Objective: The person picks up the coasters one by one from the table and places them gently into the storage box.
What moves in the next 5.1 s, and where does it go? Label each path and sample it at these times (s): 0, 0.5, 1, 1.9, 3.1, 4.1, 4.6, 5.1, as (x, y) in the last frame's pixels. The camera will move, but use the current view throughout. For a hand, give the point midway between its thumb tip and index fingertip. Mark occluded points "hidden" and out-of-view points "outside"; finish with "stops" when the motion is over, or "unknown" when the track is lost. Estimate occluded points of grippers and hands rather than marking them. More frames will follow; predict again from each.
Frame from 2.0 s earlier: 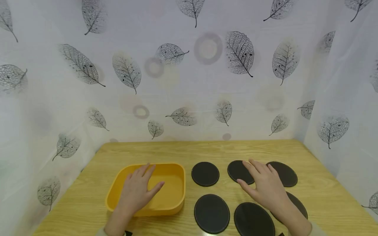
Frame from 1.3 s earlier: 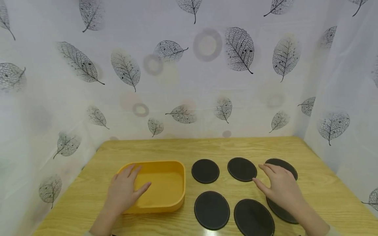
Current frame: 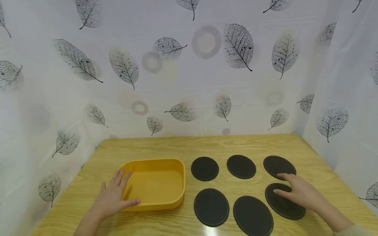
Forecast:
round black coaster: (285, 201) (285, 201) (285, 201) (286, 201) (285, 195) (248, 172) (218, 168) (199, 167)
right hand: (276, 184) (278, 193) (278, 193) (277, 189) (289, 184) (259, 167) (228, 162) (209, 161)

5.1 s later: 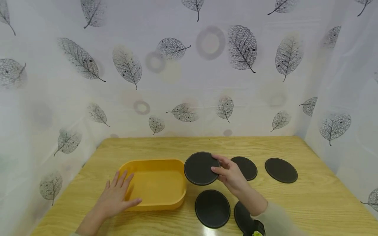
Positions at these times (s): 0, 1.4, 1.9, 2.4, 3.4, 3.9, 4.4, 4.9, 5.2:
round black coaster: (202, 168) (169, 170) (163, 170) (160, 172) (162, 188) stops
right hand: (212, 162) (177, 163) (172, 162) (169, 162) (167, 162) (177, 166) (199, 166) (218, 168) (230, 171)

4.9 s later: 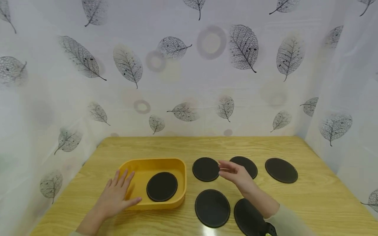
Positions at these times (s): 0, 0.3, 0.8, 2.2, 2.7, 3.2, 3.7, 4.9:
round black coaster: (254, 218) (254, 218) (254, 218) (254, 218) (254, 218) (256, 220) (259, 219) (249, 198)
right hand: (219, 168) (230, 171) (244, 177) (247, 213) (246, 215) (247, 213) (254, 209) (252, 186)

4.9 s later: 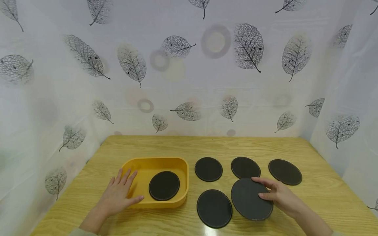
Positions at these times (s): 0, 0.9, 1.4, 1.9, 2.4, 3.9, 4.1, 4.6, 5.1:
round black coaster: (252, 199) (219, 184) (194, 180) (177, 177) (170, 178) (165, 186) stops
right hand: (255, 187) (225, 173) (201, 169) (186, 168) (177, 168) (188, 168) (194, 170) (210, 176) (215, 181)

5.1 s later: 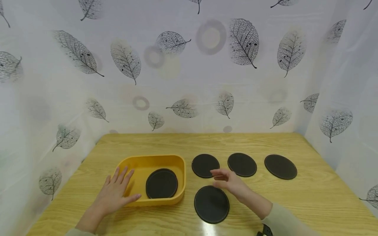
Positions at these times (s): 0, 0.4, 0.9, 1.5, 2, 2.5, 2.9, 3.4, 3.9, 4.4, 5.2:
round black coaster: (212, 205) (212, 205) (212, 205) (212, 205) (213, 207) (213, 206) (213, 209) (214, 202) (212, 199) (209, 188) (199, 177)
right hand: (212, 177) (210, 184) (209, 192) (210, 199) (209, 198) (210, 198) (213, 198) (215, 191) (216, 188) (216, 178) (207, 167)

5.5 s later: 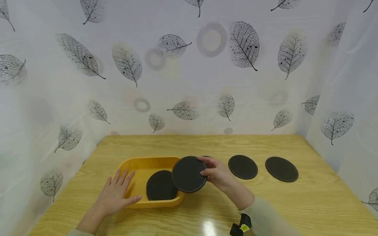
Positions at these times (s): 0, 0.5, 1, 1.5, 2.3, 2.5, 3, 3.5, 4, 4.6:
round black coaster: (190, 174) (175, 173) (169, 173) (166, 174) (164, 177) (162, 182) (161, 187) stops
right hand: (198, 166) (183, 164) (177, 165) (174, 165) (170, 165) (171, 164) (176, 163) (186, 161) (197, 160) (215, 161)

